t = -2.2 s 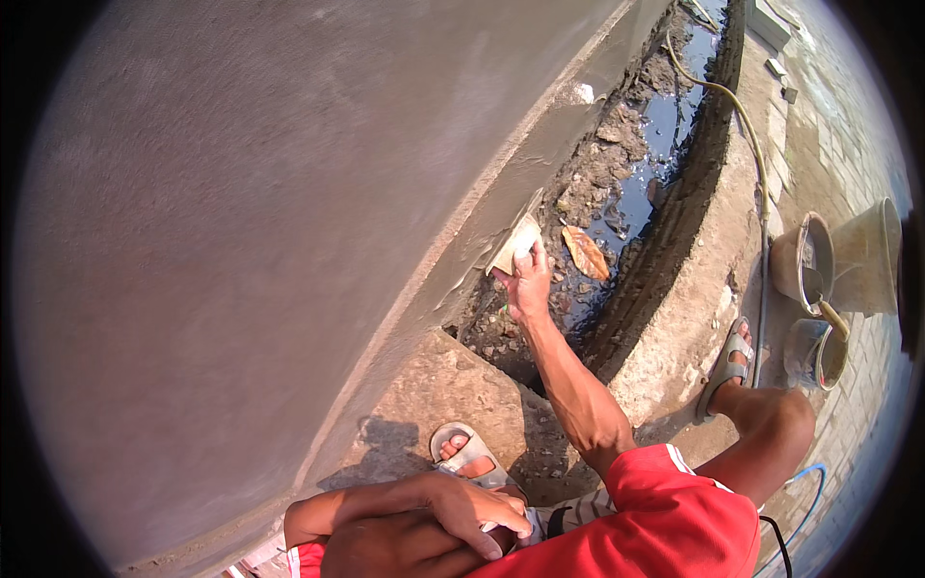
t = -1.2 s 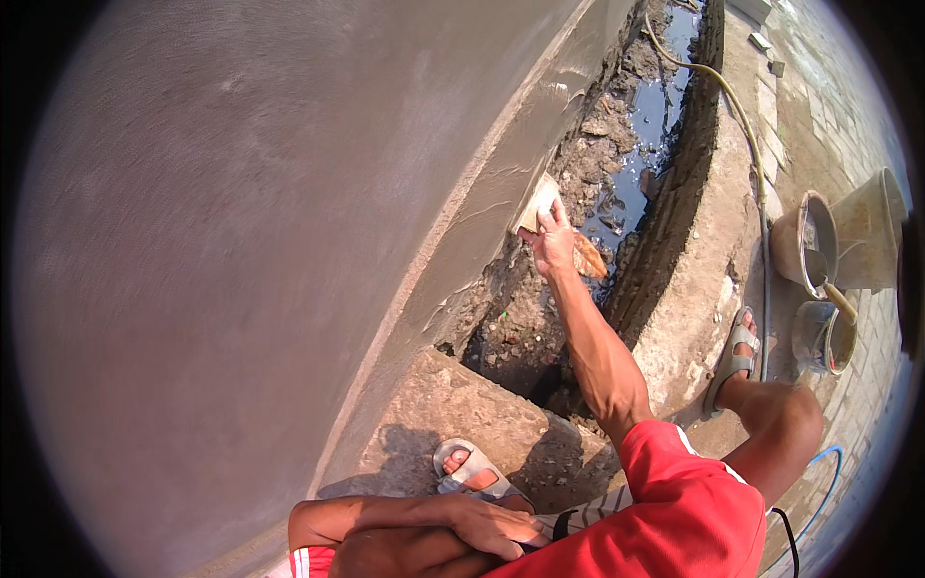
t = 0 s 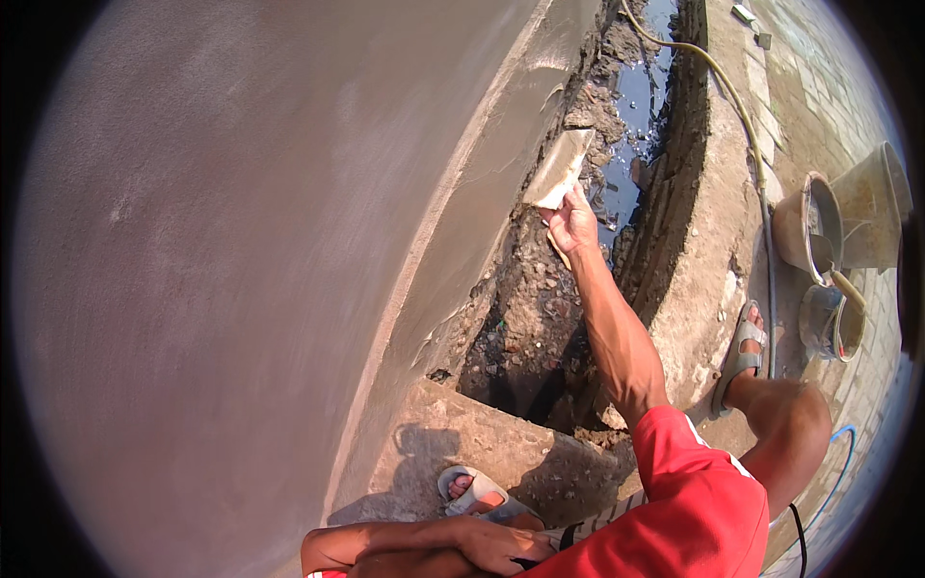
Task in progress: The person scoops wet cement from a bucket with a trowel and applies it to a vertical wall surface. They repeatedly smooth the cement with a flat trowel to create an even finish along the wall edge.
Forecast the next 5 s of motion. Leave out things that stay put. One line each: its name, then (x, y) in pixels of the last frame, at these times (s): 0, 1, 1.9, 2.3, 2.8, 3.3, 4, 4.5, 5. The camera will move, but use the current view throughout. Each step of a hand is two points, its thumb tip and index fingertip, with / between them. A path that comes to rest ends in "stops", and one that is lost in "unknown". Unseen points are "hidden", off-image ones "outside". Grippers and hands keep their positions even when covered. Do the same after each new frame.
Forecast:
flat plastering trowel with wooden handle: (559, 169) (556, 179) (523, 157) (437, 299) (478, 341) (461, 341) (380, 407) (483, 325) (427, 349)
left hand: (508, 577)/(537, 574) (490, 510)/(501, 501) (507, 511)/(510, 500) (504, 516)/(509, 504) unknown
right hand: (565, 186)/(563, 169) (573, 201)/(561, 175) (537, 165)/(542, 137) (461, 322)/(466, 270) (490, 365)/(484, 334) (472, 351)/(474, 326) (388, 442)/(405, 400) (488, 342)/(488, 323) (432, 382)/(447, 339)

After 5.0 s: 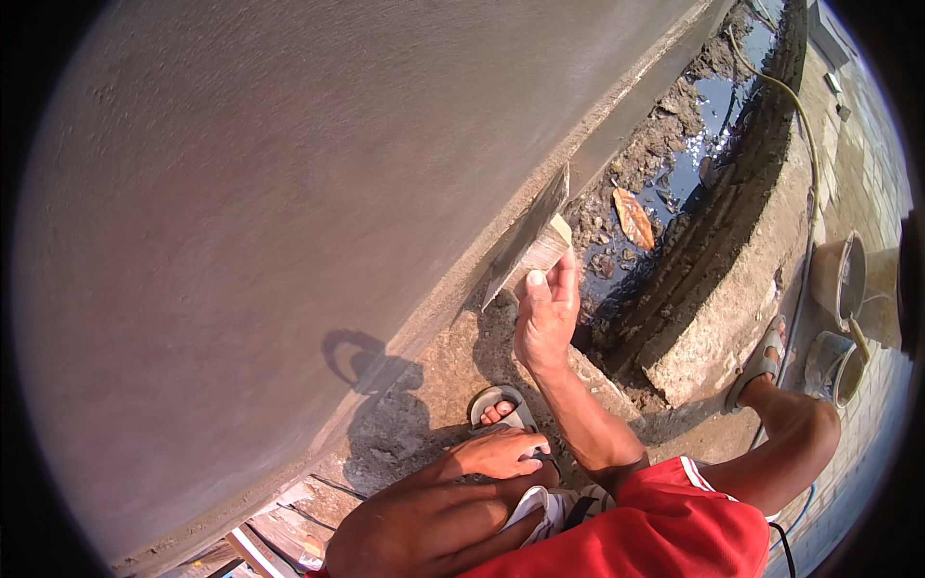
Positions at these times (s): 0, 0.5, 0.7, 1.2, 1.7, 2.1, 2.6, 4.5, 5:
flat plastering trowel with wooden handle: (532, 240) (547, 288) (526, 296) (473, 296) (522, 302) (507, 289) (430, 335) (460, 337) (396, 399)
right hand: (534, 274)/(550, 238) (553, 317)/(547, 285) (533, 322)/(531, 292) (472, 323)/(487, 296) (522, 330)/(522, 302) (510, 301)/(510, 279) (435, 376)/(451, 328) (462, 353)/(464, 329) (414, 432)/(415, 382)

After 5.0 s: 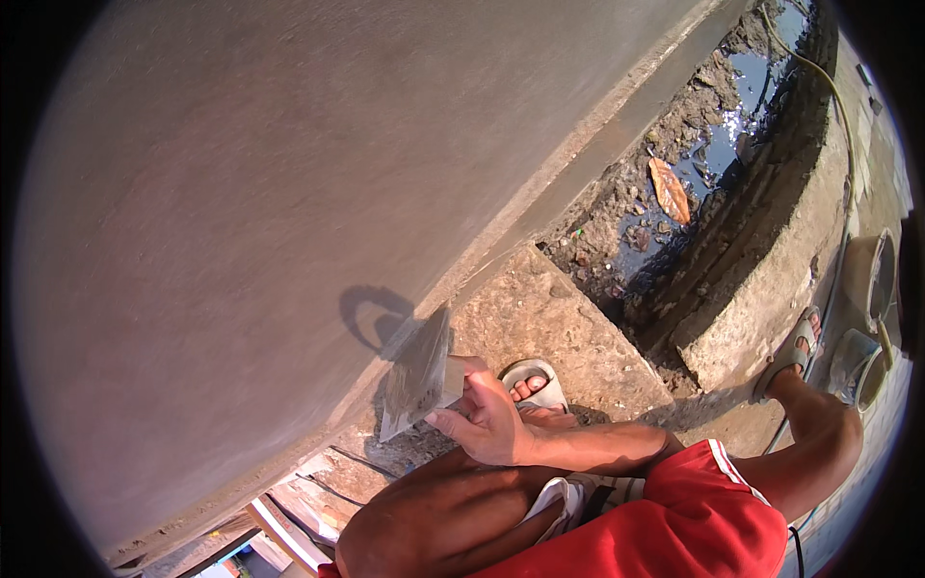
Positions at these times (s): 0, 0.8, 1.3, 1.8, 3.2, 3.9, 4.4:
flat plastering trowel with wooden handle: (419, 373) (455, 321) (510, 321) (489, 291) (643, 169) (615, 160) (601, 211)
right hand: (437, 409)/(439, 354) (454, 355)/(463, 313) (507, 356)/(509, 317) (485, 323)/(491, 285) (654, 183)/(649, 162) (625, 172)/(634, 140) (621, 242)/(614, 189)

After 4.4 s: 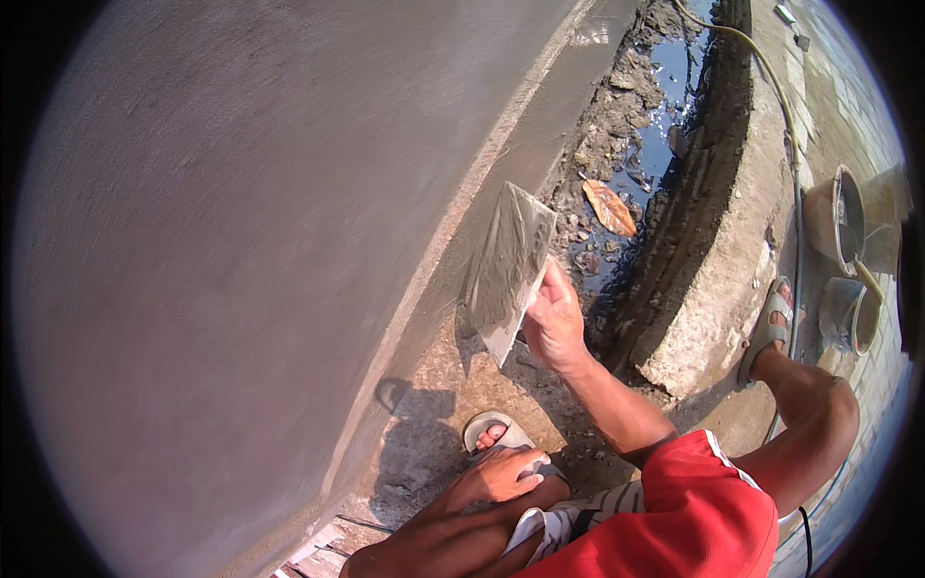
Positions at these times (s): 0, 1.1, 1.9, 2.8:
flat plastering trowel with wooden handle: (507, 270) (546, 167) (450, 393) (388, 456)
left hand: (538, 478)/(543, 461) (540, 478)/(544, 459) (498, 535)/(499, 516) (505, 500)/(504, 484)
right hand: (528, 296)/(521, 243) (550, 185)/(559, 148) (469, 409)/(455, 397) (405, 473)/(392, 441)

